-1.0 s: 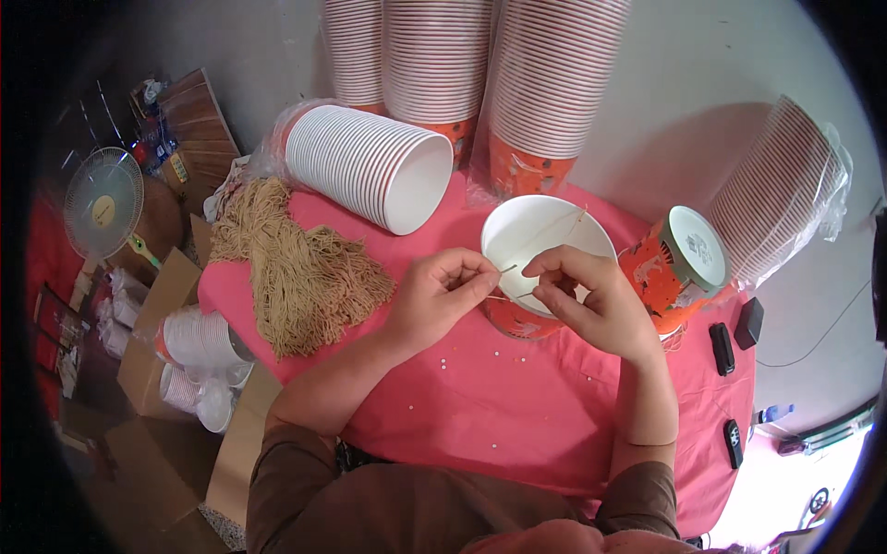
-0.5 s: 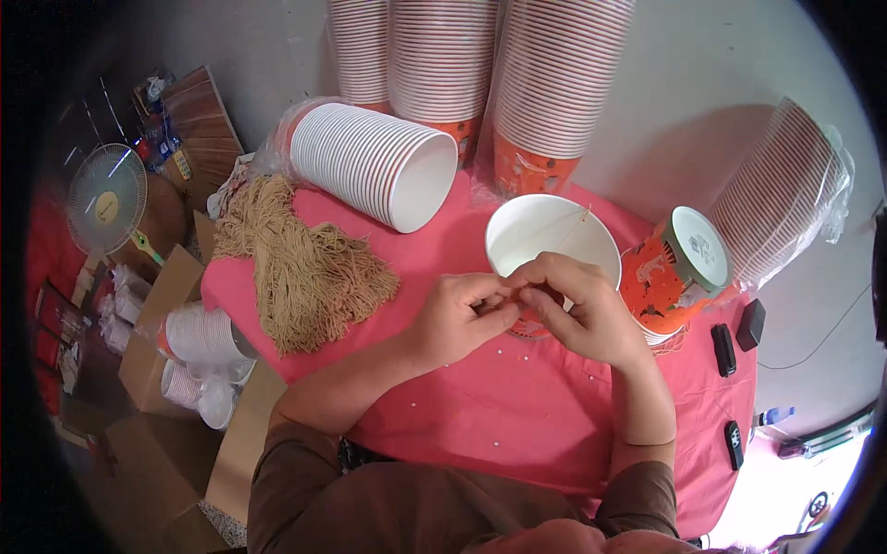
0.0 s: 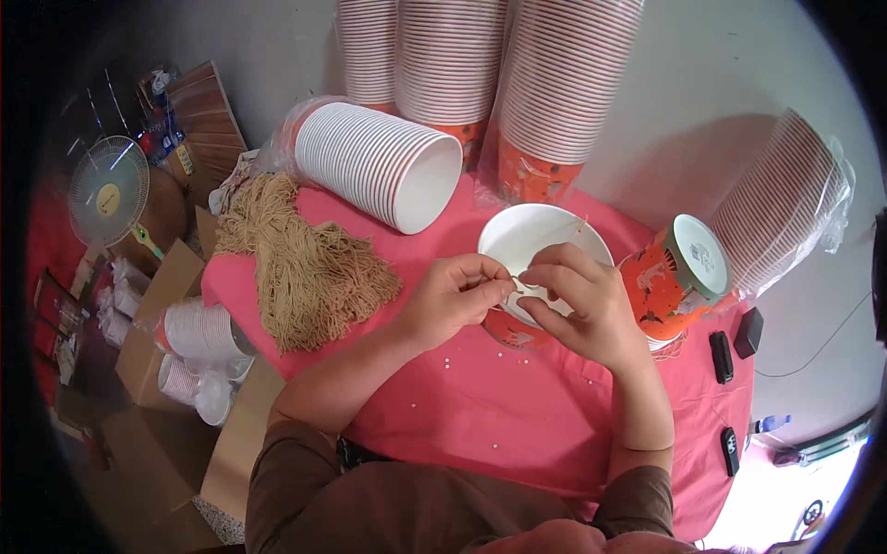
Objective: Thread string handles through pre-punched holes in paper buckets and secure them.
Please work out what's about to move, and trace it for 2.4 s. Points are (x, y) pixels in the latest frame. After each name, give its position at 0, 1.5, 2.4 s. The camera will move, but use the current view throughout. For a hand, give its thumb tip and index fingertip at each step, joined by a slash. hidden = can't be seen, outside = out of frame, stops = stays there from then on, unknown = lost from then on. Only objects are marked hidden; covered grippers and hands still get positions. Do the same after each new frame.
left hand: (504, 288)/(511, 287) (509, 307)/(515, 297) (508, 306)/(512, 296)
right hand: (528, 303)/(531, 281) (522, 302)/(530, 291) (517, 297)/(529, 310)

